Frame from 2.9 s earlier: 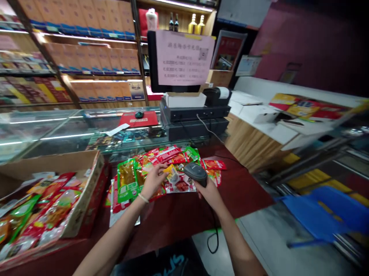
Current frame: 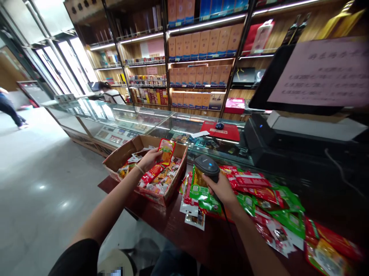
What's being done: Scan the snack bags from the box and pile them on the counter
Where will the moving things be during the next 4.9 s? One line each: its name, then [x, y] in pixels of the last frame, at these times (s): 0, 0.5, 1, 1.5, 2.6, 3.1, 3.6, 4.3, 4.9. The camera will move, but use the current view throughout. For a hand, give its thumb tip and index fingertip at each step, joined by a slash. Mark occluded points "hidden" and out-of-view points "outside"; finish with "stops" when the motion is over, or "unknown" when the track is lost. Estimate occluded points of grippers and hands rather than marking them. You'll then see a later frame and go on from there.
black handheld barcode scanner: [208, 167] [226, 173] [246, 186] [247, 200] outside outside [248, 186] [196, 163] [208, 161]
red-edged orange snack packet: [166, 152] [182, 153] [209, 163] [215, 166] [348, 244] [331, 230] stops
long red snack packet: [151, 175] [151, 175] [151, 175] [151, 175] [151, 175] [151, 175] [151, 175] [158, 170] [160, 164]
left hand: [165, 152]/[166, 152] [182, 148]/[189, 154] [212, 160]/[214, 159] [217, 163]/[218, 158] [352, 253]/[355, 245] [323, 231]/[335, 231] [200, 168]/[202, 161] [156, 183]/[159, 170] [161, 164]/[159, 165]
right hand: [202, 175]/[207, 178] [219, 179]/[223, 183] [242, 197]/[244, 189] [245, 213]/[244, 202] outside outside [239, 194]/[243, 201] [190, 169]/[195, 175] [203, 169]/[205, 173]

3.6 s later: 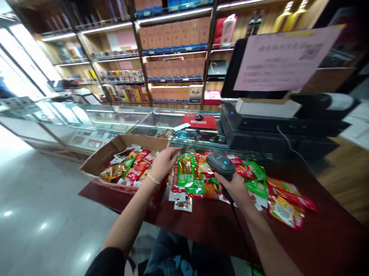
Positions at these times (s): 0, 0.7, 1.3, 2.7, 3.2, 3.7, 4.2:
black handheld barcode scanner: [221, 165] [177, 153] [187, 150] [250, 171] [289, 187] [252, 169] [190, 151]
long red snack packet: [137, 171] [144, 167] [144, 160] [212, 153] [238, 160] [224, 155] [224, 155]
left hand: [180, 157]/[181, 150] [142, 180]/[145, 167] [145, 161]/[144, 162] [203, 155]/[204, 152] [231, 165]/[233, 160] [209, 155]/[211, 152] [153, 146]/[155, 144]
right hand: [214, 173]/[218, 178] [172, 160]/[177, 165] [182, 157]/[186, 161] [242, 177]/[244, 177] [281, 192]/[281, 196] [244, 176]/[247, 184] [185, 159]/[190, 165]

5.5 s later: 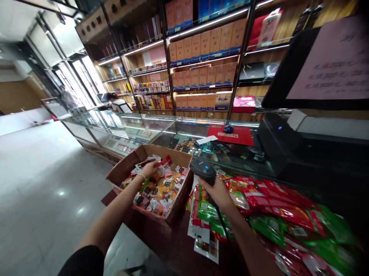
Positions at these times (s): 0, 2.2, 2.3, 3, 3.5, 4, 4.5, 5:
black handheld barcode scanner: [203, 169] outside outside [355, 243] [220, 183] [183, 173] [174, 168] [184, 173]
long red snack packet: [162, 164] [307, 205] [310, 206] [286, 197] stops
white and red snack packet: hidden hidden hidden hidden hidden hidden [148, 162] [147, 151]
left hand: [161, 169]/[160, 167] [295, 210]/[299, 210] [303, 214]/[307, 212] [259, 186]/[264, 177] [166, 167]/[168, 161] [143, 164]/[145, 159] [149, 170]/[148, 165] [151, 157]/[151, 155]
right hand: [198, 179]/[203, 182] outside outside [334, 254]/[341, 271] [212, 196]/[217, 202] [176, 182]/[182, 183] [169, 176]/[173, 175] [178, 181]/[183, 182]

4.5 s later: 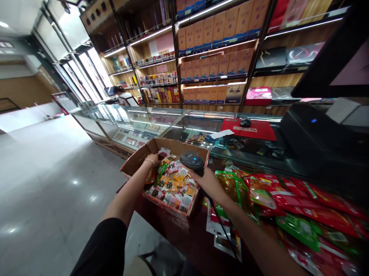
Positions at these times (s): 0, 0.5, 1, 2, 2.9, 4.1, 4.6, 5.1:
black handheld barcode scanner: [193, 163] [206, 169] [240, 185] hidden [306, 206] [191, 162] [213, 168] [242, 183]
white and red snack packet: [161, 156] [163, 144] [196, 152] [265, 179] [261, 183] stops
white and red snack packet: hidden hidden [155, 162] [155, 162] [155, 162] [163, 159] [176, 152] [199, 161]
left hand: [162, 164]/[159, 158] [165, 151]/[165, 149] [199, 160]/[195, 154] [252, 176]/[254, 176] [221, 168]/[224, 165] [162, 165]/[161, 163] [173, 165]/[172, 164] [193, 173]/[191, 172]
right hand: [189, 172]/[192, 171] [200, 177]/[205, 178] [236, 196]/[240, 182] unknown

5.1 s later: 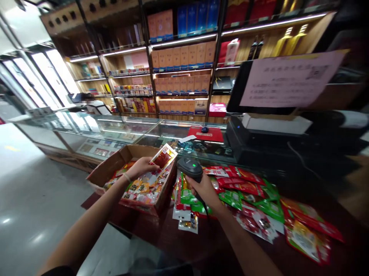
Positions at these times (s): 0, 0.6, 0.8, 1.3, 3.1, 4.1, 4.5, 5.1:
black handheld barcode scanner: [190, 169] [281, 200] [319, 221] [365, 249] [157, 162] [168, 163] [202, 165] [235, 175]
white and red snack packet: [163, 158] [233, 171] [249, 179] [282, 211] hidden [269, 208] stops
red-edged orange snack packet: hidden hidden hidden hidden [131, 170] [145, 159] [168, 162] [195, 175]
left hand: [159, 168]/[158, 169] [219, 170]/[224, 169] [247, 182]/[249, 182] [278, 227]/[282, 216] [131, 172]/[133, 167] [142, 160]/[139, 160] [166, 163]/[164, 162] [197, 172]/[200, 169]
right hand: [186, 176]/[190, 176] [273, 205]/[274, 210] [306, 223]/[309, 231] [348, 250]/[350, 260] [154, 168]/[157, 168] [164, 170]/[169, 168] [198, 173]/[201, 175] [229, 181]/[231, 187]

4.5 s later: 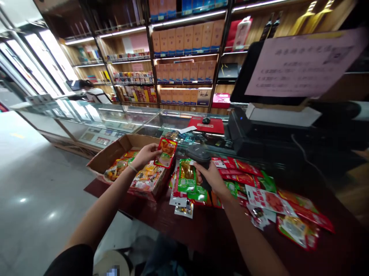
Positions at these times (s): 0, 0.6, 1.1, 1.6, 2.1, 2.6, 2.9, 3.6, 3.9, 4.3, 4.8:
black handheld barcode scanner: [199, 155] [232, 166] [199, 158] [156, 152] [152, 154] [152, 153] [151, 153] [155, 150] [155, 150] [158, 146] [170, 150]
red-edged orange snack packet: [166, 152] [193, 166] [181, 160] stops
orange snack packet: [121, 169] [121, 169] [121, 169] [121, 169] [123, 169] [123, 165] [124, 153] [127, 154] [132, 156] [133, 151] [145, 153]
left hand: [164, 152]/[162, 151] [194, 162]/[198, 160] [155, 153]/[157, 151] [121, 159]/[122, 156] [121, 181]/[126, 164] [126, 163]/[126, 164] [119, 153]/[120, 153] [130, 154]/[129, 153] [130, 155]/[129, 152] [131, 154]/[128, 154] [144, 151]/[138, 151]
right hand: [194, 163]/[198, 165] [225, 172]/[227, 177] [193, 166]/[198, 173] [152, 160]/[158, 161] [150, 160]/[153, 160] [149, 160]/[152, 159] [148, 160]/[154, 161] [151, 156]/[157, 160] [151, 156]/[156, 159] [153, 153]/[159, 156] [166, 159]/[172, 162]

